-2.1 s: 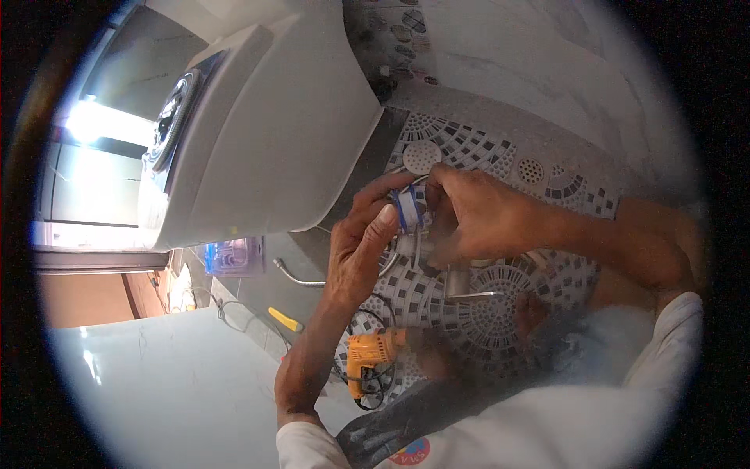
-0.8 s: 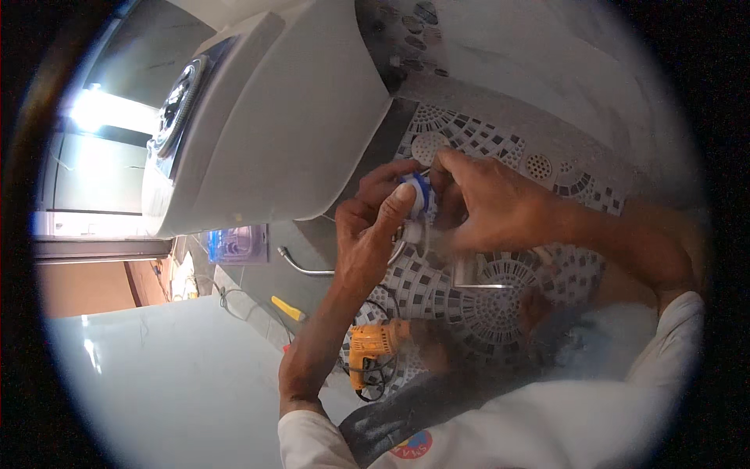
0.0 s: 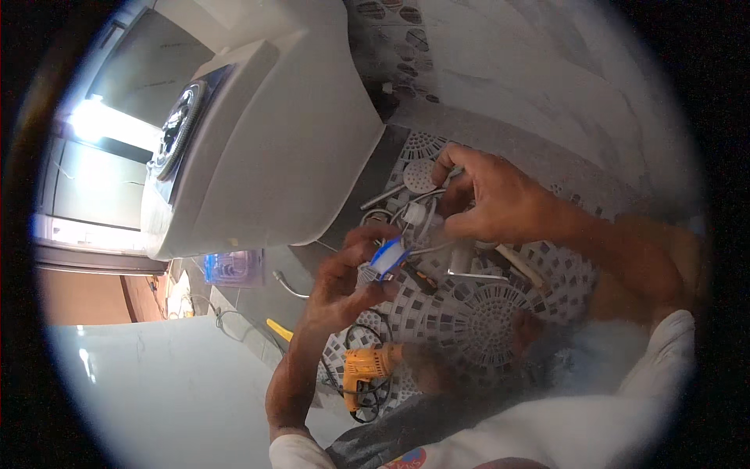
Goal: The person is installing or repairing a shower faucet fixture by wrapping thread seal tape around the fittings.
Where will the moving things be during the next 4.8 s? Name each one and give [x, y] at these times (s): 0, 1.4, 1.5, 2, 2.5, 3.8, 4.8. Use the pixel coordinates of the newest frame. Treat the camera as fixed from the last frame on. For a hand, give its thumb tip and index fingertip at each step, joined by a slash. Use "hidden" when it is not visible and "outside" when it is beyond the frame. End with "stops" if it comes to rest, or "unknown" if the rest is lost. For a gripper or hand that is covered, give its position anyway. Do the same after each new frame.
blue spool of white thread seal tape: [388, 257] [388, 246] [396, 237] [401, 220] [401, 246] [397, 246] [407, 215]
metal shower mixer faucet: [448, 223] [446, 232] [450, 243] [437, 255] [448, 222] [452, 207] [439, 257]
left hand: [393, 289]/[395, 262] [386, 267]/[393, 243] [392, 268]/[404, 239] [406, 235]/[417, 230] [396, 276]/[402, 247] [398, 280]/[401, 261] [401, 227]/[422, 226]
right hand: [450, 233]/[445, 186] [445, 238]/[443, 182] [447, 260]/[444, 200] [439, 258]/[442, 208] [445, 231]/[452, 177] [450, 216]/[455, 162] [438, 260]/[446, 212]

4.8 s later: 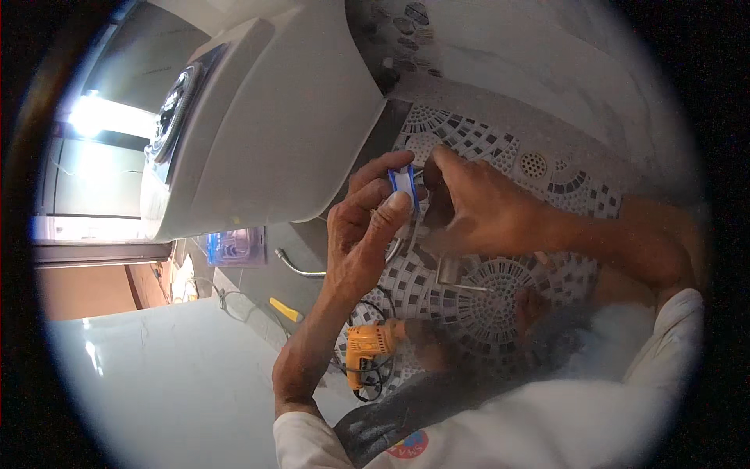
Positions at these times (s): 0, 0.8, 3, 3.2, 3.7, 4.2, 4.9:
blue spool of white thread seal tape: [403, 184] [400, 212] [405, 196] [413, 217] [382, 210] [395, 184] [393, 217]
metal shower mixer faucet: [438, 230] [450, 185] [437, 223] [447, 192] [441, 198] [439, 228] [451, 191]
left hand: [396, 196]/[419, 197] [388, 237]/[397, 213] [410, 221]/[415, 212] [414, 253]/[420, 230] [357, 211]/[389, 198] [397, 200]/[411, 190] [389, 240]/[394, 207]
right hand: [438, 232]/[445, 183] [446, 192]/[454, 139] [429, 225]/[434, 174] [448, 198]/[453, 147] [435, 213]/[435, 158] [439, 232]/[441, 180] [444, 206]/[448, 148]

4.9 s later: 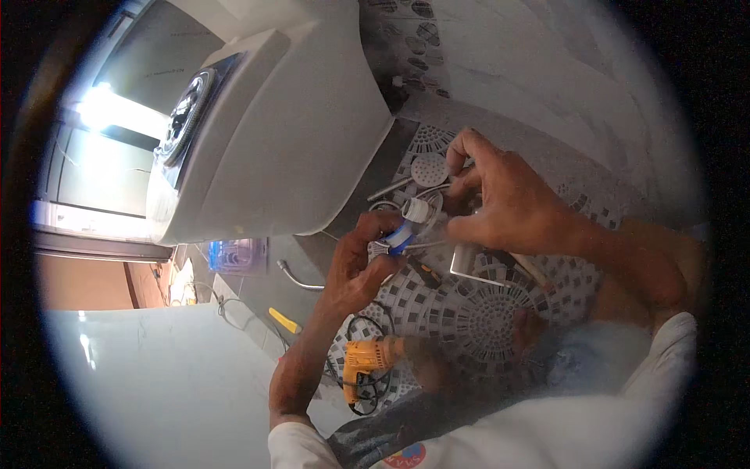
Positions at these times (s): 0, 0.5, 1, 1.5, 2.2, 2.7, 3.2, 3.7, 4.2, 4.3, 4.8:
blue spool of white thread seal tape: [400, 237] [405, 214] [395, 241] [402, 248] [426, 225] [402, 237] [414, 214] [414, 244] [415, 218] [420, 215] [421, 246]
metal shower mixer faucet: [457, 215] [437, 254] [448, 217] [460, 230] [452, 244] [463, 230] [450, 250] [467, 215] [453, 258] [452, 258] [469, 210]
left hand: [395, 259]/[401, 227] [384, 212]/[415, 217] [393, 272]/[404, 246] [399, 269]/[401, 236] [429, 261]/[435, 237] [407, 264]/[407, 234] [406, 226]/[431, 227] [404, 278]/[414, 253] [373, 200]/[425, 206] [400, 205]/[432, 204] [413, 283]/[420, 258]
right hand: [450, 229]/[457, 173] [434, 265]/[438, 214] [449, 227]/[459, 175] [454, 240]/[459, 180] [451, 251]/[453, 195] [466, 246]/[467, 185] [450, 260]/[455, 205] [462, 224]/[472, 168] [449, 274]/[452, 215] [452, 269]/[451, 215] [466, 224]/[479, 167]

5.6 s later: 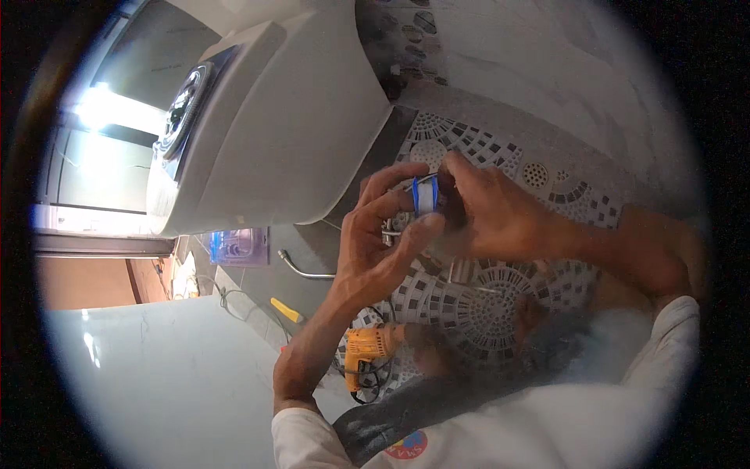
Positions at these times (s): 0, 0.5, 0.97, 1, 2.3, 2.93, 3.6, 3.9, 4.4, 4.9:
blue spool of white thread seal tape: [425, 196] [414, 224] [418, 205] [418, 205] [416, 209] [419, 222] [417, 202] [427, 195] [426, 229] [403, 239]
metal shower mixer faucet: [450, 234] [466, 198] [459, 234] [458, 234] [456, 237] [455, 214] [451, 236] [450, 234] [459, 201] [461, 215]
left hand: [436, 223]/[436, 211] [419, 255]/[421, 230] [395, 202]/[414, 206] [397, 198]/[416, 204] [396, 190]/[422, 187] [426, 256]/[425, 231] [397, 187]/[424, 195] [434, 216]/[432, 210] [421, 258]/[426, 239] [397, 278]/[400, 249]
right hand: [444, 240]/[450, 185] [468, 207]/[474, 159] [455, 247]/[453, 197] [454, 249]/[452, 199] [457, 248]/[453, 196] [453, 210]/[462, 163] [446, 249]/[448, 193] [450, 243]/[454, 193] [456, 203]/[465, 156] [451, 218]/[450, 173]

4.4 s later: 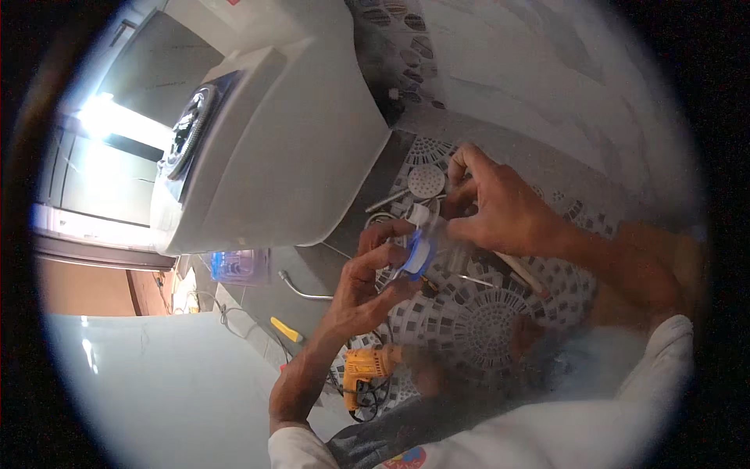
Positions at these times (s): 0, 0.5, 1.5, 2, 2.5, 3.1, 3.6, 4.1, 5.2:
blue spool of white thread seal tape: [418, 256] [396, 266] [403, 258] [416, 243] [408, 232] [420, 244] [410, 253] [411, 260] [410, 246]
metal shower mixer faucet: [450, 229] [453, 241] [446, 287] [454, 266] [451, 247] [465, 239] [458, 255] [468, 251] [447, 272]
left hand: [414, 283]/[419, 265] [390, 303]/[393, 275] [430, 284]/[419, 257] [446, 258]/[435, 249] [447, 249]/[433, 231] [439, 266]/[432, 245] [383, 239]/[402, 236] [395, 246]/[418, 246] [402, 230]/[410, 227]
right hand: [447, 230]/[457, 184] [442, 245]/[443, 200] [444, 273]/[436, 254] [445, 246]/[443, 236] [436, 233]/[438, 235] [462, 230]/[463, 213] [451, 252]/[440, 229] [441, 237]/[432, 213] [427, 291]/[430, 260]

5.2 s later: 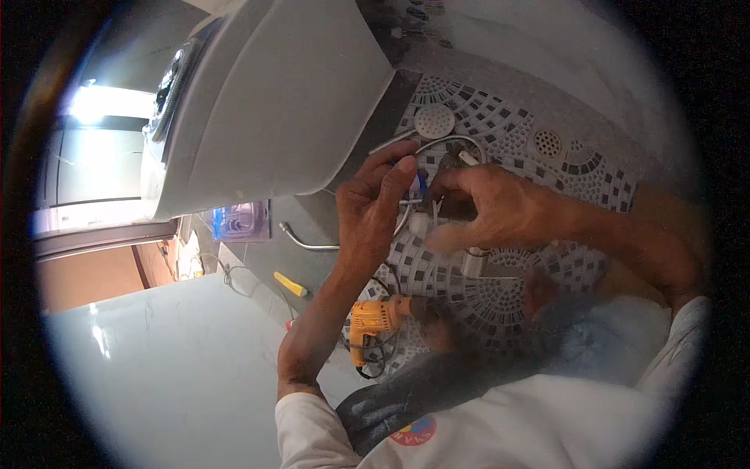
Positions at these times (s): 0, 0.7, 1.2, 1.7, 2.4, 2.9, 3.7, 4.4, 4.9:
blue spool of white thread seal tape: [418, 186] [415, 213] [413, 172] [417, 185] [410, 168] [417, 151] [412, 174] [417, 161] [417, 211]
metal shower mixer faucet: [462, 217] [479, 188] [461, 206] [481, 190] [463, 189] [461, 200] [468, 189] [463, 195] [472, 184]
left hand: [409, 167]/[419, 166] [418, 238]/[430, 219] [406, 164]/[418, 173] [417, 215]/[424, 191] [393, 157]/[421, 172] [430, 182]/[436, 169] [401, 168]/[420, 165] [421, 190]/[426, 168] [408, 232]/[422, 214]
right hand: [439, 239]/[442, 204] [444, 181]/[454, 150] [437, 236]/[444, 196] [445, 184]/[450, 151] [439, 222]/[430, 163] [436, 215]/[444, 177] [448, 226]/[450, 164] [436, 206]/[443, 170] [449, 197]/[444, 146]

